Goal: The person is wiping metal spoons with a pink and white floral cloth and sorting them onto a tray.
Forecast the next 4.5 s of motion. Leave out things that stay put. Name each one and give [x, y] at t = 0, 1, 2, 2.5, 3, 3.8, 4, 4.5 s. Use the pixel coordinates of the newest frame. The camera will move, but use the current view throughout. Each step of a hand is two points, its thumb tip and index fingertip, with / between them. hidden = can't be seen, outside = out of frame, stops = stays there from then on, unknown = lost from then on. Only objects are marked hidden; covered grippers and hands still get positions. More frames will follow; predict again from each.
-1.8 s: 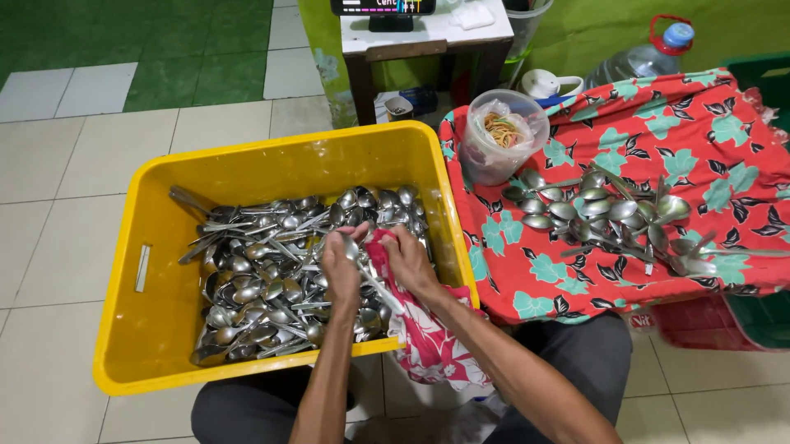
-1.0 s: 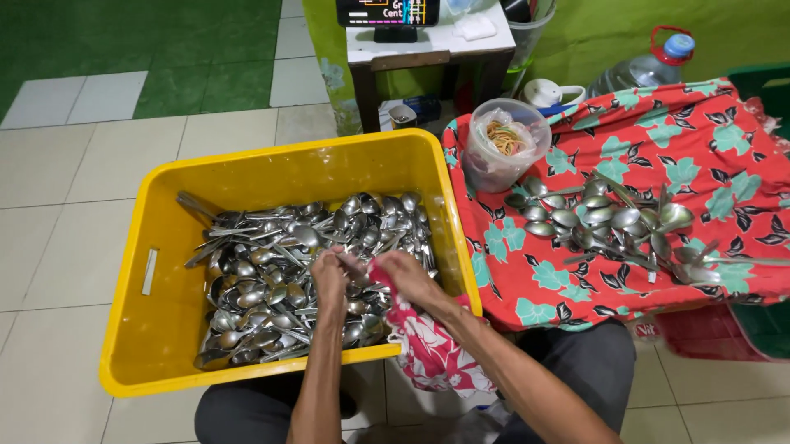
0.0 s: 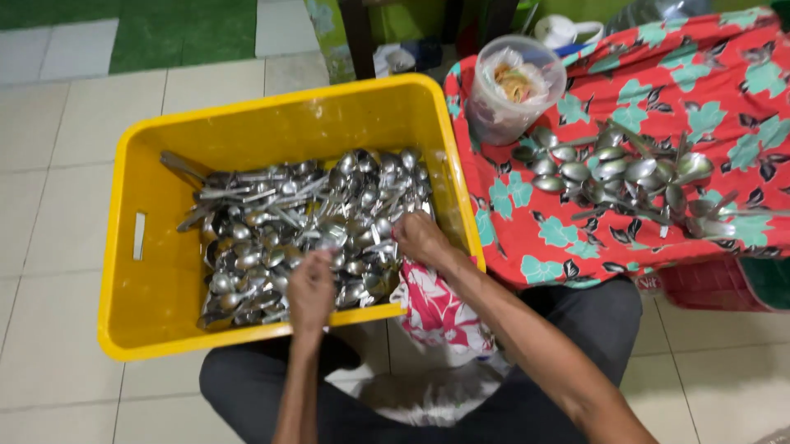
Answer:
pink and white floral cloth: [437, 306] [425, 303] [423, 277] [427, 295] [431, 301] [417, 295] stops
metal spoon: [326, 247] [592, 139] stops
metal spoon: hidden hidden [291, 191] [364, 232] [351, 233] [353, 239] [344, 223] [350, 214]
left hand: [330, 260]/[341, 251] [320, 228]/[312, 234] [283, 178]/[289, 187] [352, 230]/[350, 221] [342, 237]/[343, 232] [333, 209]/[340, 212] [338, 216]/[338, 209] [327, 208]/[338, 206]
right hand: [393, 241]/[401, 241] [387, 243]/[394, 244] [400, 205]/[403, 206] [377, 224]/[380, 221] [377, 228]/[373, 217] [365, 238]/[364, 243] [363, 240]/[364, 245] [369, 235]/[370, 239]

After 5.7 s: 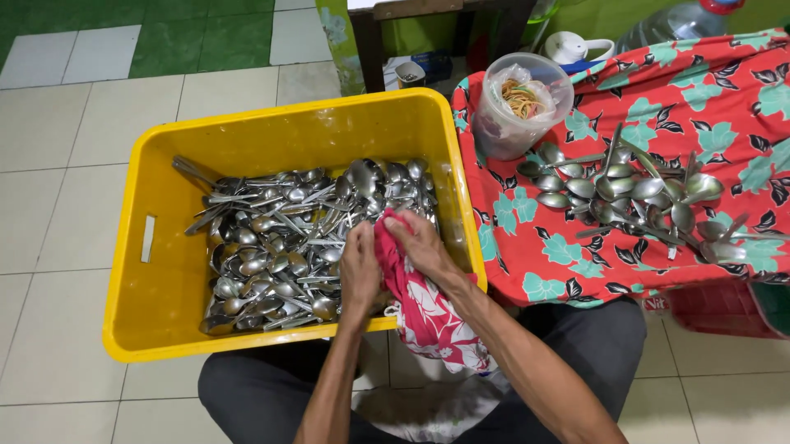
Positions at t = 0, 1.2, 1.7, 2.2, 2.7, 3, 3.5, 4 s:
metal spoon: [372, 203] [380, 236] [381, 232] [380, 229] [379, 234] [378, 229] [376, 224] [388, 228]
left hand: [374, 231]/[382, 237] [371, 251]/[386, 267] [369, 248]/[383, 263] [370, 250]/[384, 256] [376, 253]/[386, 264] [375, 254]/[379, 260] [364, 246]/[382, 249] [388, 254]/[394, 252]
right hand: [386, 225]/[384, 233] [388, 218]/[392, 222] [399, 213]/[400, 214] [401, 206]/[393, 200] [388, 219]/[381, 221] [398, 216]/[396, 217] [384, 225]/[383, 223] [388, 216]/[388, 215]

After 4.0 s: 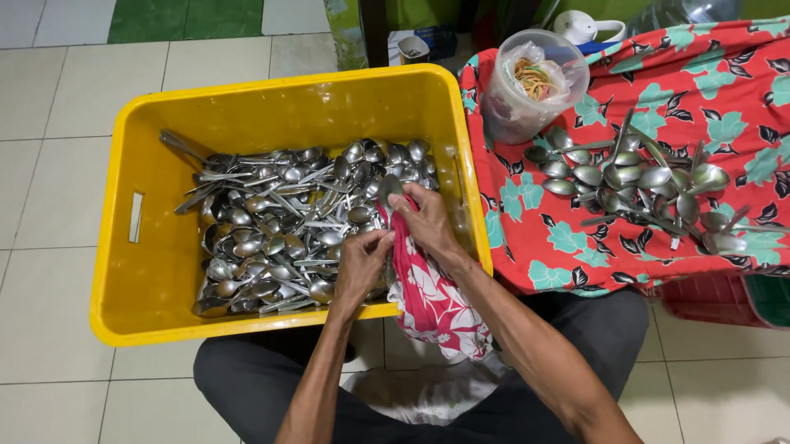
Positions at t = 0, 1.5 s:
metal spoon: [389, 212] [417, 189]
left hand: [389, 239]/[394, 237] [404, 239]/[402, 259]
right hand: [390, 200]/[390, 198] [413, 181]/[408, 199]

